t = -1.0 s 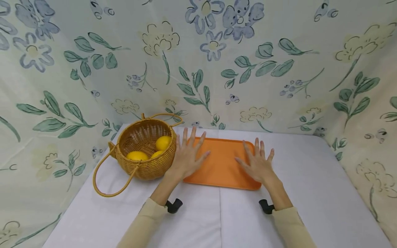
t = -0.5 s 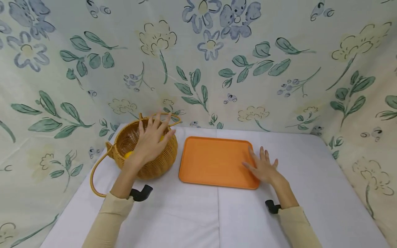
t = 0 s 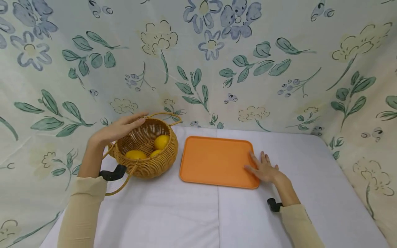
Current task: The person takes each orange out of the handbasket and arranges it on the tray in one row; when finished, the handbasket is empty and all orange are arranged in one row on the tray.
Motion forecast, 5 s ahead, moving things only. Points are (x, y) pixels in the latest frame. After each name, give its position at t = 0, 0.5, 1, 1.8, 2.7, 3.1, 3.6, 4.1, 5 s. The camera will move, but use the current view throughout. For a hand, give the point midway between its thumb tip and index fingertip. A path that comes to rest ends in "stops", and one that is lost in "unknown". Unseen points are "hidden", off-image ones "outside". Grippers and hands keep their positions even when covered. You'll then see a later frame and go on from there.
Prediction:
left hand: (149, 117) (155, 127) (158, 133) (163, 140) (164, 142) (164, 142) (166, 141) (164, 140) (161, 138)

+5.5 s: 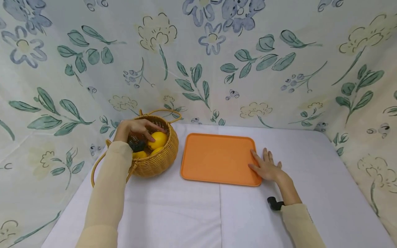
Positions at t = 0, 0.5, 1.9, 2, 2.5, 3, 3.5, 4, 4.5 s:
yellow-orange citrus fruit: (157, 140) (155, 140) (167, 115) (170, 114) (198, 122) (199, 135) (197, 136) stops
left hand: (162, 137) (161, 137) (168, 111) (171, 110) (202, 118) (204, 131) (201, 130) stops

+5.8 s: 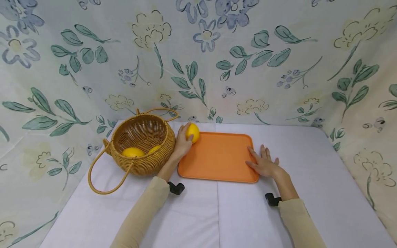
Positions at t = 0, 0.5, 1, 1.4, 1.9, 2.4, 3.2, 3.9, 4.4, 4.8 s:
left hand: (194, 128) (195, 128) (195, 128) (197, 125) (191, 111) (158, 114) (160, 136) (159, 147) stops

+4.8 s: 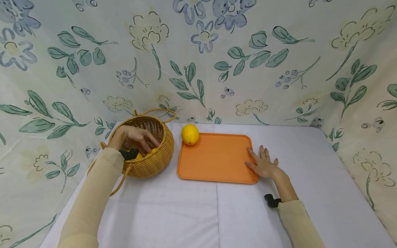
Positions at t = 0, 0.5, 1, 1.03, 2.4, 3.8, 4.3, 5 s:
yellow-orange citrus fruit: (153, 152) (153, 151) (152, 146) (152, 146) (152, 140) (158, 111) (182, 106) (206, 126)
left hand: (158, 151) (159, 152) (157, 142) (157, 142) (156, 136) (157, 107) (186, 101) (213, 122)

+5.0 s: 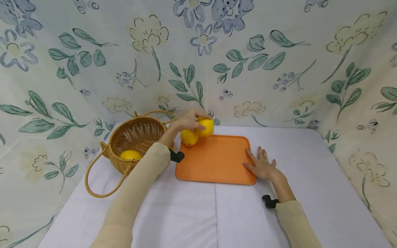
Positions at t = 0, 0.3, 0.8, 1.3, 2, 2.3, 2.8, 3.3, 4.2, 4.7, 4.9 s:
yellow-orange citrus fruit: (205, 127) (209, 131) (211, 134) (208, 136) stops
left hand: (212, 123) (216, 127) (220, 133) (216, 134) (214, 134) (213, 133) (214, 134) (214, 134) (211, 127) (181, 115) (162, 112)

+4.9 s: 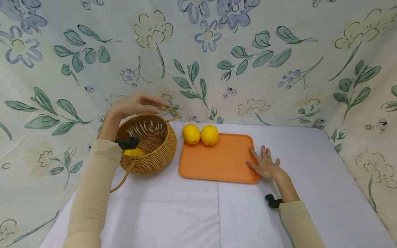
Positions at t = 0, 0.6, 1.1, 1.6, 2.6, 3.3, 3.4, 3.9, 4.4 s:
yellow-orange citrus fruit: (133, 152) (133, 152) (133, 152) (133, 152) (138, 152) (138, 152) (138, 152) (146, 145) (148, 145)
left hand: (166, 110) (148, 129) (144, 142) (139, 150) (145, 150) (144, 152) (144, 151) (150, 140) (151, 140)

